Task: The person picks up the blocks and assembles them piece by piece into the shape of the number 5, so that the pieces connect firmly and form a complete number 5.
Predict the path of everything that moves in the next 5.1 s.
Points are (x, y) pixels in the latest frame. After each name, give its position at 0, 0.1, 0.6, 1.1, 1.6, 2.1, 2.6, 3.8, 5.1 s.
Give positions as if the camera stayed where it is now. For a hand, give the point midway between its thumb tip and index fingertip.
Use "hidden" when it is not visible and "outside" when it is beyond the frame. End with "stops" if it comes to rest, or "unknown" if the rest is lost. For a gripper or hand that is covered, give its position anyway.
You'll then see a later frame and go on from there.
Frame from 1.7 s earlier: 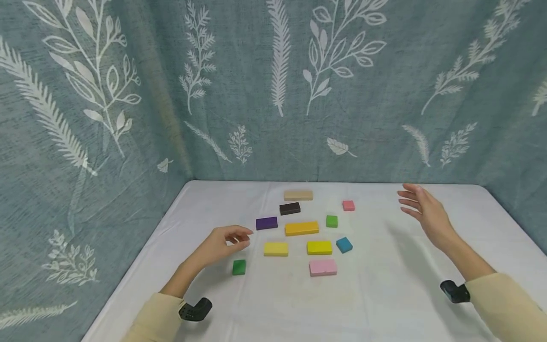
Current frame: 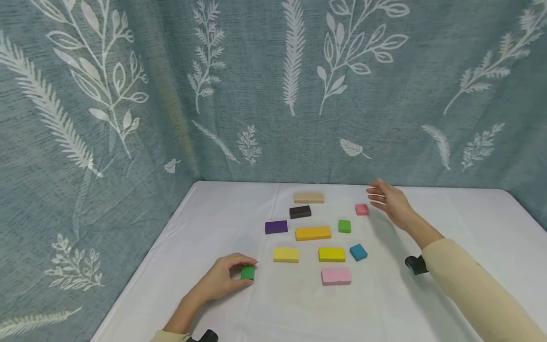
long beige wooden block: (309, 198) (309, 198) (309, 198) (309, 198) (309, 198) (308, 198) (306, 199) (312, 200) (367, 205)
right hand: (361, 180) (358, 180) (340, 180) (324, 178) (315, 178) (303, 189) (299, 197) (306, 199) (356, 205)

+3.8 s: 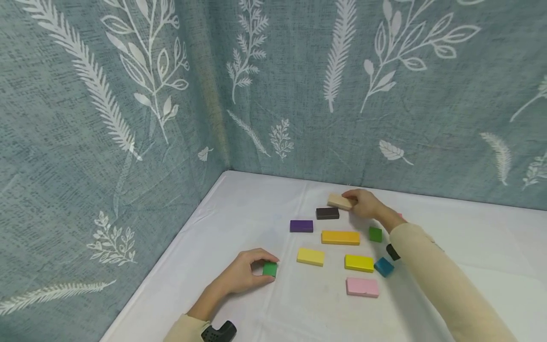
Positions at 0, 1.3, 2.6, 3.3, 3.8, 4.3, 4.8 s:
long beige wooden block: (342, 202) (405, 214) (421, 226) stops
right hand: (336, 200) (391, 212) (406, 225) (406, 227) (404, 225) stops

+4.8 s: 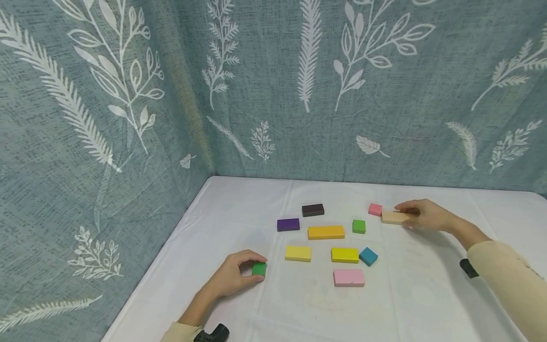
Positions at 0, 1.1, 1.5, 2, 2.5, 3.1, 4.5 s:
small coral pink square block: (375, 210) (375, 210) (375, 210) (375, 208) (374, 207) (389, 199) (431, 216)
right hand: (382, 215) (366, 203) (358, 204) (355, 206) (355, 204) (368, 195) (406, 212)

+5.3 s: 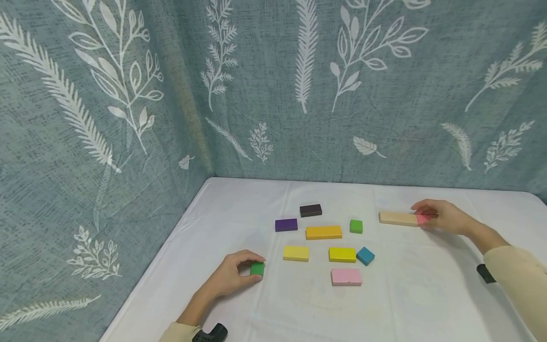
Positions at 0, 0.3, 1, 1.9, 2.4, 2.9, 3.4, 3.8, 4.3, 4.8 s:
right hand: (399, 216) (399, 215) (398, 216) (398, 215) (399, 215) (405, 210) (411, 211) (416, 210) (417, 211) (401, 213)

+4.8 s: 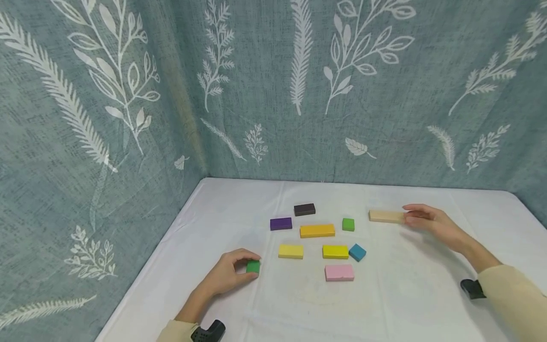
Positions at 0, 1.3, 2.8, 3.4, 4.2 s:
right hand: (391, 211) (351, 231) (320, 246) (318, 249) (317, 244)

